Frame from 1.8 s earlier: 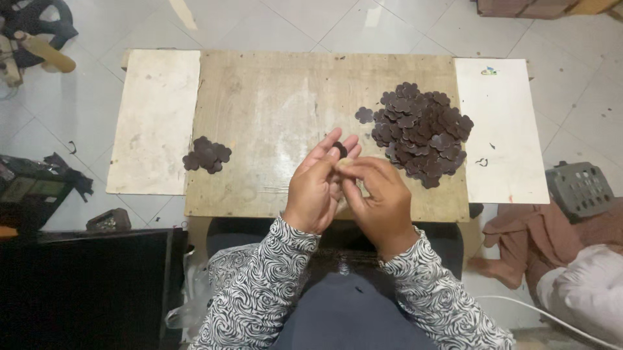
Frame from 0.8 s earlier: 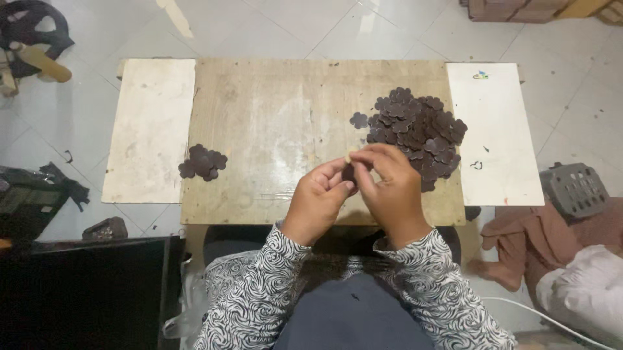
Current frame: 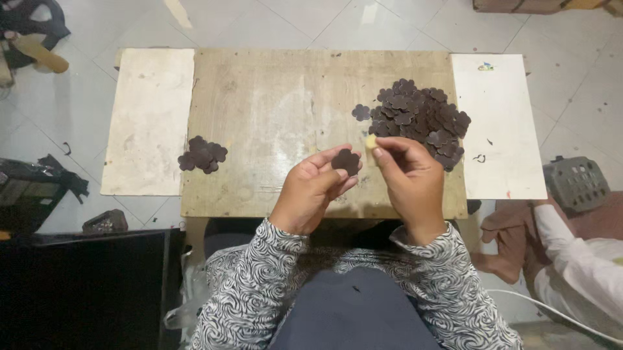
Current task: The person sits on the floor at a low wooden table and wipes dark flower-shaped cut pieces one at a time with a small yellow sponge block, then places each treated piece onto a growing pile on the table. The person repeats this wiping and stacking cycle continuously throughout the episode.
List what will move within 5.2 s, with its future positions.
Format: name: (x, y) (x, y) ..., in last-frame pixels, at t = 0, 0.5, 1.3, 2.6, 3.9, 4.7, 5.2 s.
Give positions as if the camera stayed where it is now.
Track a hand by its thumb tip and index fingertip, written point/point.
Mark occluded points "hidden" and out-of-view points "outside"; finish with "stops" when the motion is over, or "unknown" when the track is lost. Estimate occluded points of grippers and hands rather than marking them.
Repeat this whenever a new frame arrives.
small yellow sponge block: (371, 142) (371, 151) (356, 155) (337, 161) (358, 151) (398, 151) (432, 157)
dark brown flower-shaped piece: (346, 162) (342, 160) (346, 166) (343, 154) (331, 157) (215, 151) (210, 152)
left hand: (340, 171)/(348, 151) (329, 163)/(343, 150) (343, 172)/(351, 152) (338, 169)/(348, 153) (315, 157)/(328, 152) (205, 147)/(204, 142) (335, 127)/(327, 114)
right hand: (378, 150)/(378, 141) (378, 155)/(376, 144) (362, 165)/(365, 152) (351, 165)/(349, 152) (358, 161)/(359, 151) (411, 156)/(409, 151) (450, 159)/(438, 151)

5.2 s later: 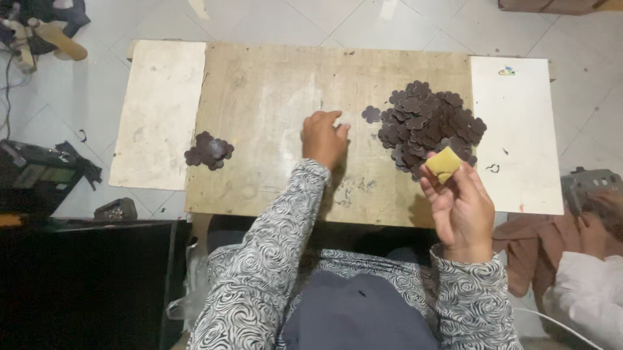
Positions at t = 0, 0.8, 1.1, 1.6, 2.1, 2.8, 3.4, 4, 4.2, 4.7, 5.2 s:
small yellow sponge block: (443, 163) (426, 178) (374, 181) (378, 159) (374, 165) (362, 172) (346, 183) (359, 180) (361, 180) (368, 182) (364, 170)
dark brown flower-shaped piece: (371, 115) (384, 151) (383, 173) (365, 178) (361, 176) (349, 172) (352, 172) (342, 173) (342, 174) (346, 184) (348, 178)
left hand: (345, 127)/(338, 114) (374, 159)/(370, 151) (375, 183)/(385, 173) (363, 184)/(371, 170) (363, 180)/(372, 167) (349, 178)/(362, 167) (341, 162)/(362, 164) (334, 162)/(352, 158) (335, 160)/(353, 156) (358, 193)/(355, 171) (354, 180)/(353, 173)
right hand: (462, 167)/(450, 158) (441, 184)/(441, 179) (383, 186)/(387, 173) (382, 168)/(384, 159) (383, 173)/(386, 163) (374, 182)/(374, 171) (355, 195)/(354, 182) (360, 194)/(356, 185) (356, 196)/(352, 187) (371, 188)/(369, 179) (371, 182)/(375, 169)

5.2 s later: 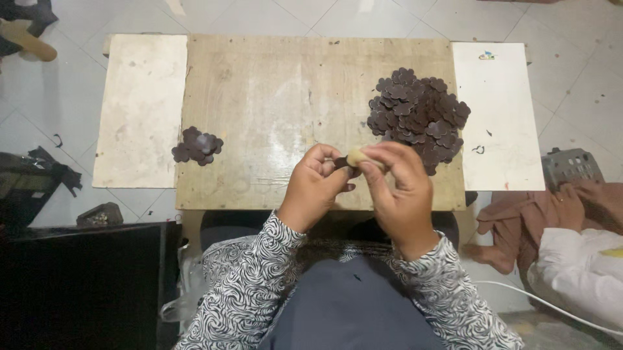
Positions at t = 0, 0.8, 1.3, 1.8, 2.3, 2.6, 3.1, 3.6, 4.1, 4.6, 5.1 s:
small yellow sponge block: (356, 157) (339, 163) (361, 152) (352, 164) (371, 153) (363, 155) (357, 158) (353, 167) (391, 163) (446, 167) (432, 170)
dark brown flower-shaped piece: (343, 163) (344, 166) (344, 167) (335, 164) (334, 160) (341, 171) (341, 165) (310, 154) (209, 141) stops
left hand: (346, 168)/(344, 162) (347, 173)/(358, 159) (345, 174)/(353, 158) (320, 158)/(340, 154) (319, 157)/(337, 152) (325, 164)/(345, 163) (344, 176)/(354, 164) (310, 161)/(315, 152) (229, 147)/(197, 128) (381, 126)/(373, 114) (369, 132)/(363, 121)
right hand: (364, 168)/(368, 155) (354, 168)/(355, 158) (363, 163)/(362, 153) (357, 176)/(354, 167) (369, 167)/(371, 161) (361, 158)/(361, 149) (358, 171)/(359, 160) (358, 174)/(360, 166) (404, 160)/(404, 147) (449, 170)/(459, 159) (441, 174)/(440, 158)

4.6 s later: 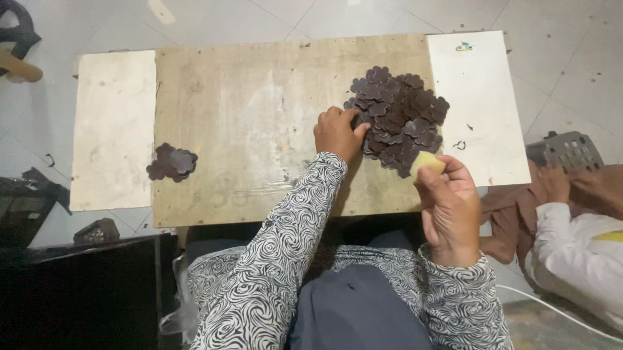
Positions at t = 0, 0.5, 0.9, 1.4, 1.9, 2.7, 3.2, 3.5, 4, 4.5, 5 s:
small yellow sponge block: (427, 165) (415, 168) (400, 163) (397, 164) (397, 162) (379, 140) (328, 139) (333, 119) (326, 146) (334, 151) (346, 138)
dark brown flower-shaped piece: hidden (355, 122) (348, 117) (351, 118) (352, 121) (355, 146) (332, 154) (324, 147) (323, 146) (328, 140) (333, 149)
left hand: (365, 125)/(356, 113) (353, 132)/(346, 121) (346, 131)/(348, 120) (357, 129)/(352, 128) (347, 129)/(348, 126) (347, 147)/(347, 142) (332, 156)/(341, 140) (320, 155)/(329, 135) (321, 155)/(332, 135) (323, 151)/(334, 137) (323, 157)/(333, 141)
right hand: (430, 169)/(440, 156) (424, 172)/(422, 156) (414, 167)/(405, 151) (408, 165)/(403, 155) (405, 165)/(410, 149) (379, 152)/(382, 136) (337, 148)/(335, 138) (337, 130)/(337, 120) (343, 152)/(337, 140) (347, 161)/(345, 147) (345, 154)/(345, 144)

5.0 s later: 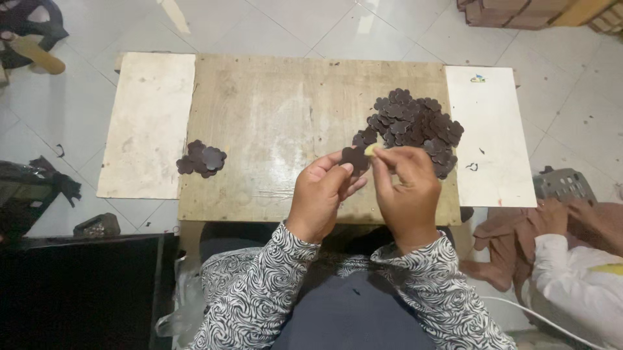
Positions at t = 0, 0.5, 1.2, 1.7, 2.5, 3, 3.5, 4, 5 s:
small yellow sponge block: (373, 149) (358, 156) (370, 167) (357, 167) (367, 164) (363, 162) (389, 156) (381, 169) (385, 165)
dark brown flower-shaped piece: (354, 159) (359, 172) (362, 164) (362, 168) (362, 173) stops
left hand: (345, 166)/(355, 153) (358, 169)/(371, 159) (360, 175)/(359, 154) (356, 177)/(364, 156) (355, 180)/(361, 159) (355, 180)/(359, 157) (355, 178)/(360, 156) (345, 165)/(358, 159) (347, 170)/(351, 151)
right hand: (370, 164)/(372, 154) (370, 163)/(372, 153) (373, 176)/(375, 170) (361, 181)/(360, 170) (371, 170)/(373, 165) (369, 164)/(371, 159) (390, 153)/(392, 148) (376, 170)/(376, 158) (382, 170)/(384, 161)

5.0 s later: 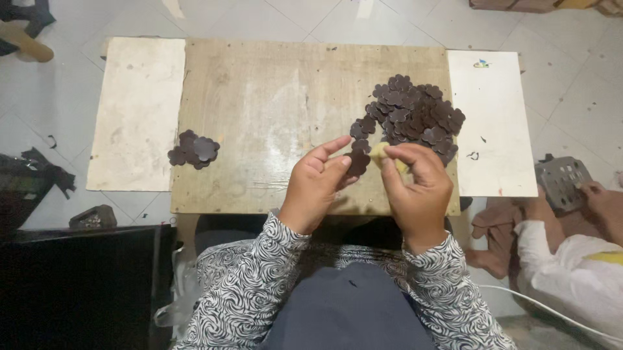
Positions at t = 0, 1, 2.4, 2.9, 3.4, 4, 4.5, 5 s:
small yellow sponge block: (384, 155) (401, 161) (419, 164) (405, 168) (394, 174) (400, 187) (397, 180) (382, 181)
dark brown flower-shaped piece: (356, 163) (199, 144) stops
dark brown flower-shaped piece: hidden hidden (370, 173) (370, 177) (367, 166) (368, 170) (363, 157) (361, 156)
left hand: (345, 160)/(349, 140) (198, 144)/(173, 125) (361, 178)/(357, 185) (360, 180)/(362, 185) (356, 175)/(362, 177) (358, 181)/(350, 186) (356, 169)/(355, 149) (349, 166)/(355, 152)
right hand: (380, 160)/(383, 151) (403, 161)/(404, 154) (429, 162)/(428, 155) (416, 166)/(414, 158) (408, 169)/(404, 164) (415, 179)/(409, 170) (412, 175)/(405, 169) (393, 179)/(390, 173)

